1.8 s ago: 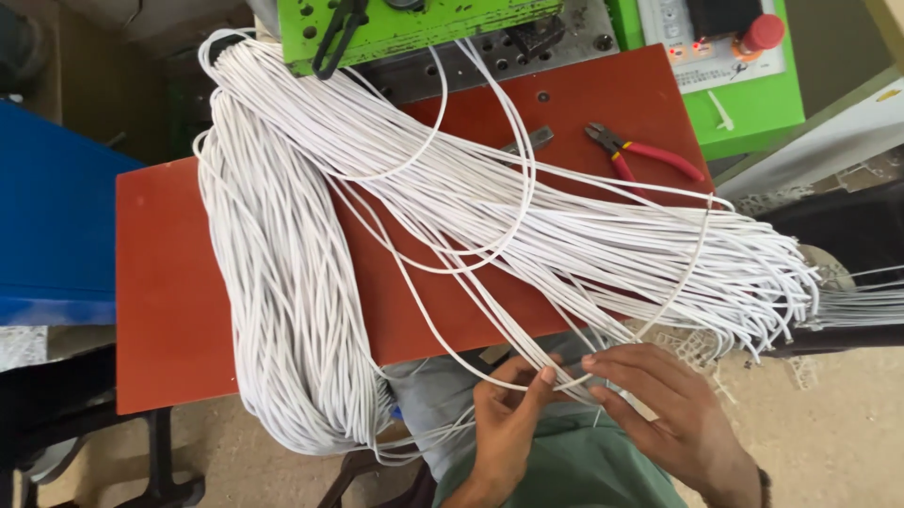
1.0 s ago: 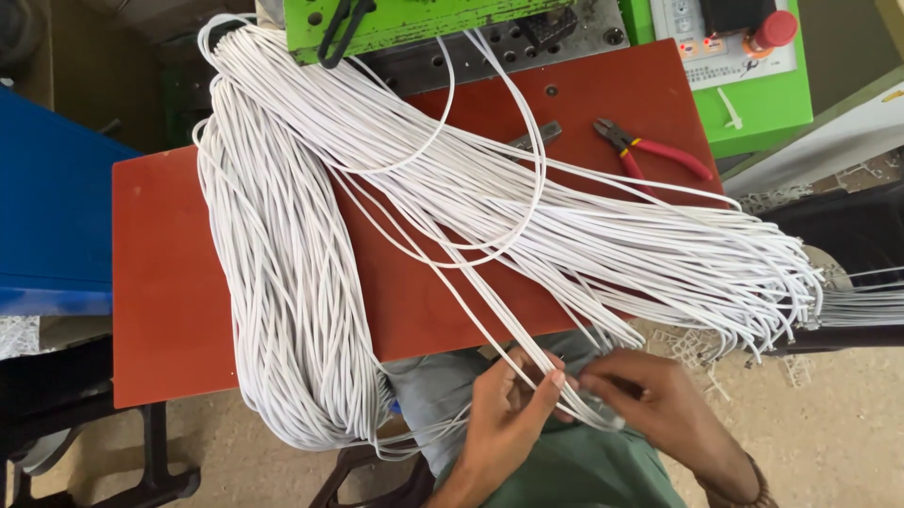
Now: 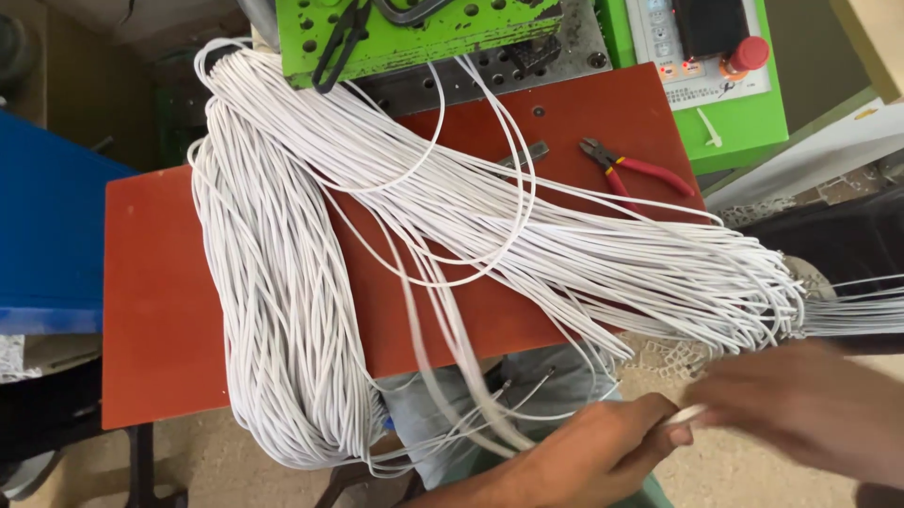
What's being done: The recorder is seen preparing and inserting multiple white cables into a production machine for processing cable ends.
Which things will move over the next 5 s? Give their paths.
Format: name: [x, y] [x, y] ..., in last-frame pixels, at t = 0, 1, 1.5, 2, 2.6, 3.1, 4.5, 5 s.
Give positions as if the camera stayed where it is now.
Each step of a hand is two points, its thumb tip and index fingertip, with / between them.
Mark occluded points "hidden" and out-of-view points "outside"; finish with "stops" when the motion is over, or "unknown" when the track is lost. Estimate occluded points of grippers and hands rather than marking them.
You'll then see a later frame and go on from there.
bunch of white cables: [494, 416] [538, 434] [564, 348] [611, 242] [617, 233] [624, 221] [619, 262] [610, 257]
grey metal jig bar: [523, 155] [523, 155] [518, 159] [515, 162] [519, 156] [525, 123] [529, 109] [519, 119]
left hand: [683, 442]/[671, 426] [592, 309]/[629, 333] [530, 147]/[559, 165] [516, 174]/[483, 182] [533, 170]/[494, 159] [532, 149]/[509, 130] [480, 161]/[478, 134] [486, 169]/[484, 143]
right hand: [732, 418]/[710, 390] [636, 286]/[587, 229] [546, 219]/[530, 202] [580, 93]/[572, 92] [583, 94]/[574, 88] [600, 66]/[577, 76] [561, 155]/[552, 136] [546, 131]/[544, 103]

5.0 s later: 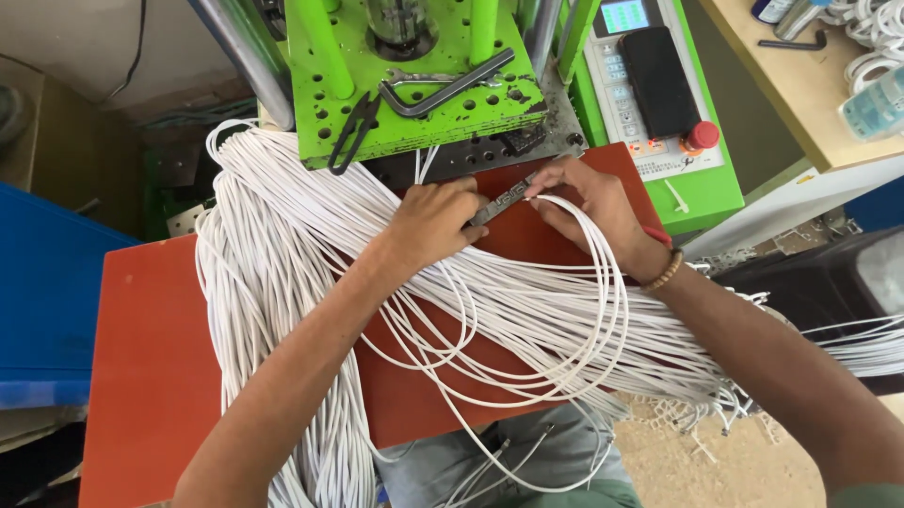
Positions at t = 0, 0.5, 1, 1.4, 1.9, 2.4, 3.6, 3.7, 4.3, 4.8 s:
bunch of white cables: [605, 327] [572, 321] [576, 324] [565, 327] [576, 324] [585, 319] [596, 326] stops
grey metal jig bar: [514, 195] [501, 205] [505, 204] [501, 208] [510, 199] [517, 195] [526, 194] [525, 195] stops
left hand: [482, 238]/[480, 213] [481, 240]/[473, 223] [479, 242]/[472, 220] [478, 242]/[471, 220] [475, 240]/[464, 222] [475, 240]/[463, 224] [475, 242]/[464, 229] [474, 243]/[463, 228] stops
right hand: [540, 208]/[539, 183] [520, 206]/[513, 192] [536, 199]/[538, 173] [518, 203]/[523, 188] [541, 198]/[538, 180] [553, 203]/[547, 189] [562, 183]/[557, 171] [562, 183]/[554, 172] [558, 191]/[546, 179] [565, 185]/[551, 171]

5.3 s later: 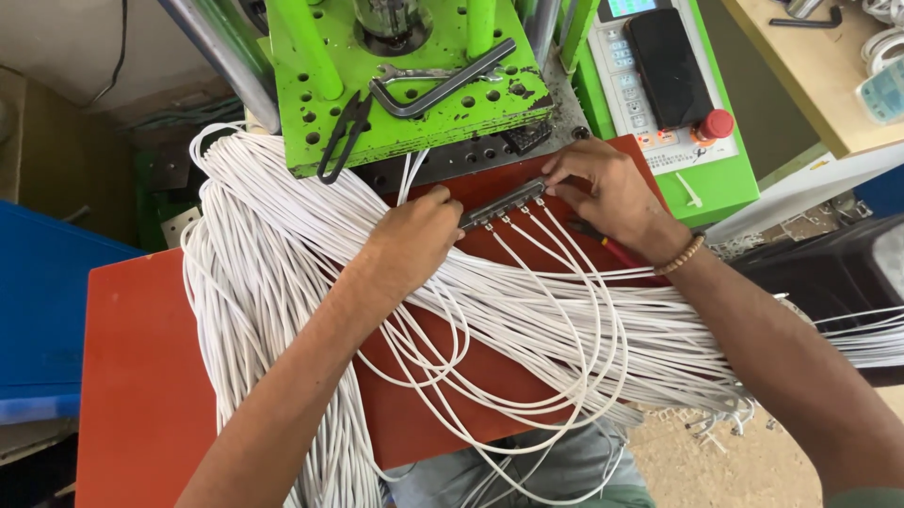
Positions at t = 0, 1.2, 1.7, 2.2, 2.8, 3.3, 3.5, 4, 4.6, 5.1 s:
bunch of white cables: [599, 346] [547, 409] [547, 409] [547, 409] [547, 409] [547, 409] [547, 409] [547, 409] [529, 381] [507, 353]
grey metal jig bar: [503, 203] [474, 264] [474, 264] [474, 264] [474, 264] [474, 264] [474, 264] [465, 260] [470, 244] [432, 188]
grey metal jig bar: hidden hidden [381, 152] [401, 164] [426, 228] [448, 220] [436, 231] stops
bunch of white cables: [460, 332] [463, 337] [465, 339] [466, 346] outside outside outside outside hidden hidden
left hand: [460, 237]/[446, 229] [442, 220]/[424, 176] [445, 223]/[403, 173] [432, 204]/[444, 227] outside unknown
right hand: [553, 193]/[553, 183] [436, 132]/[441, 123] [434, 114]/[442, 108] [446, 109]/[437, 81] [471, 196]/[487, 176] [496, 185]/[509, 168] [501, 185]/[498, 175] [537, 217]/[507, 200] [553, 204]/[525, 182] [507, 161]/[485, 140]

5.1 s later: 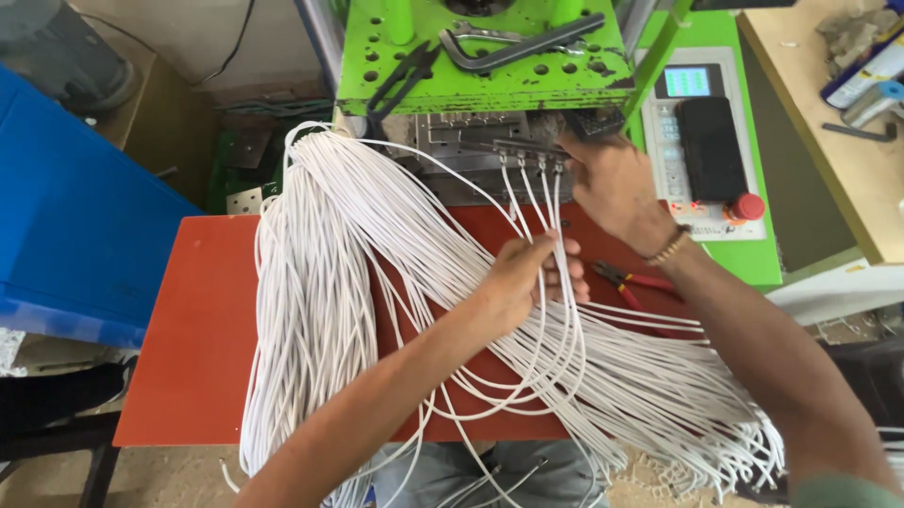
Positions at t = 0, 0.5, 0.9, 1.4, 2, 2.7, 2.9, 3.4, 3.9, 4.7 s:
bunch of white cables: [562, 322] [532, 281] [532, 277] [526, 274] [526, 278] [527, 279] [528, 279] [527, 286] stops
grey metal jig bar: [520, 150] [506, 143] [498, 139] [489, 135] [468, 126] hidden hidden hidden hidden hidden
left hand: [554, 230]/[575, 251] [496, 150]/[517, 166] [495, 156]/[517, 172] [489, 157]/[510, 172] [492, 165]/[509, 177] [482, 160]/[495, 167] [481, 158]/[492, 166] [463, 141]/[485, 154] stops
right hand: [578, 163]/[561, 140] [527, 128]/[524, 119] [526, 115]/[521, 104] [508, 111]/[515, 107] [530, 146]/[500, 126] [491, 152]/[471, 128] [482, 155]/[459, 129] [490, 144]/[470, 127] [504, 143]/[492, 126] [527, 123]/[531, 124]

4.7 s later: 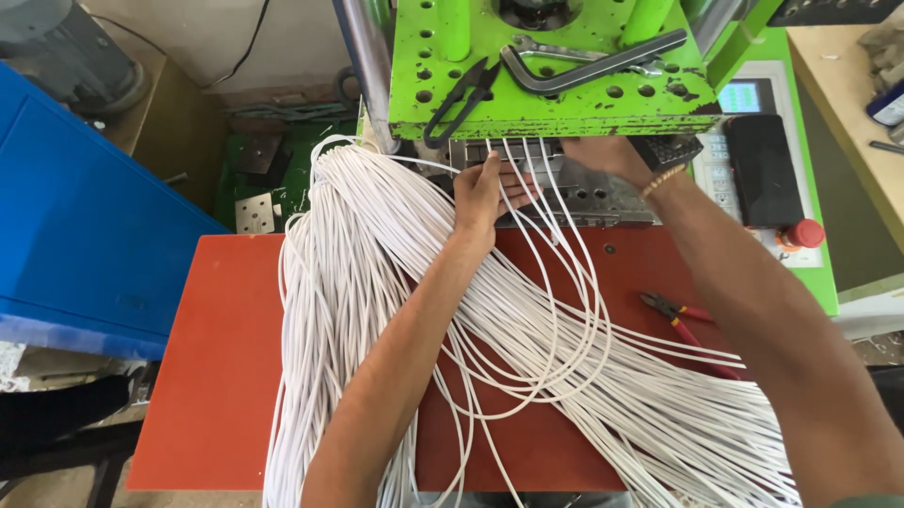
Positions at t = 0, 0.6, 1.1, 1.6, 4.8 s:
bunch of white cables: [585, 322] [581, 321] [583, 323] [587, 334] [658, 388]
right hand: [564, 133]/[568, 134] [572, 119]/[574, 109] [587, 121]/[583, 101] [551, 82]/[550, 91] outside

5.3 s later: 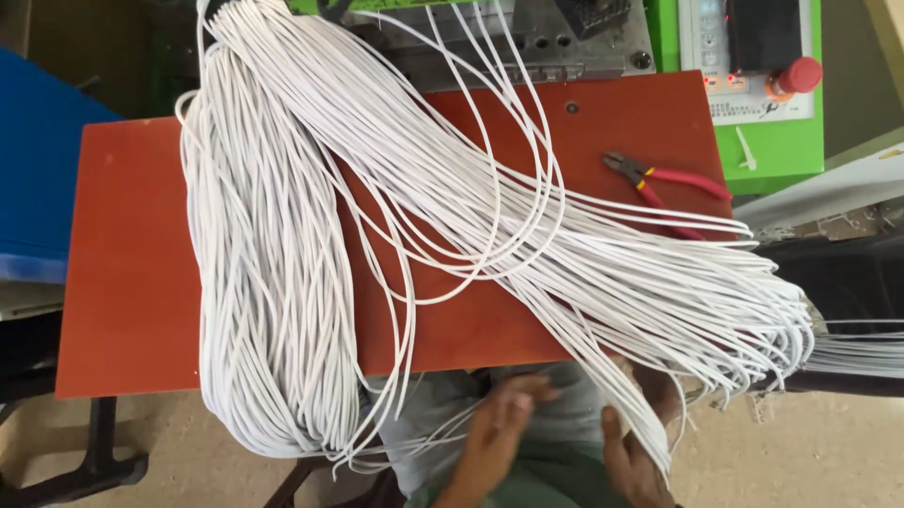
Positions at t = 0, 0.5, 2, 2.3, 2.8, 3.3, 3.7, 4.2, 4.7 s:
bunch of white cables: [607, 374] [572, 365] [547, 361] [538, 366] [527, 378] [577, 378] [554, 375] [585, 406] [554, 414]
left hand: [514, 389]/[533, 379] [576, 388]/[582, 372] [557, 387]/[554, 370] [546, 391]/[544, 368] [563, 446]/[578, 451] [650, 502]/[676, 482] [732, 503]/[783, 470] unknown
right hand: [609, 409]/[649, 371] [624, 450]/[625, 442] [594, 413]/[596, 396] [572, 402]/[564, 387] [680, 368]/[675, 355] [644, 465]/[636, 460] [807, 466]/[784, 439] [780, 476]/[743, 432] [751, 413]/[722, 372]

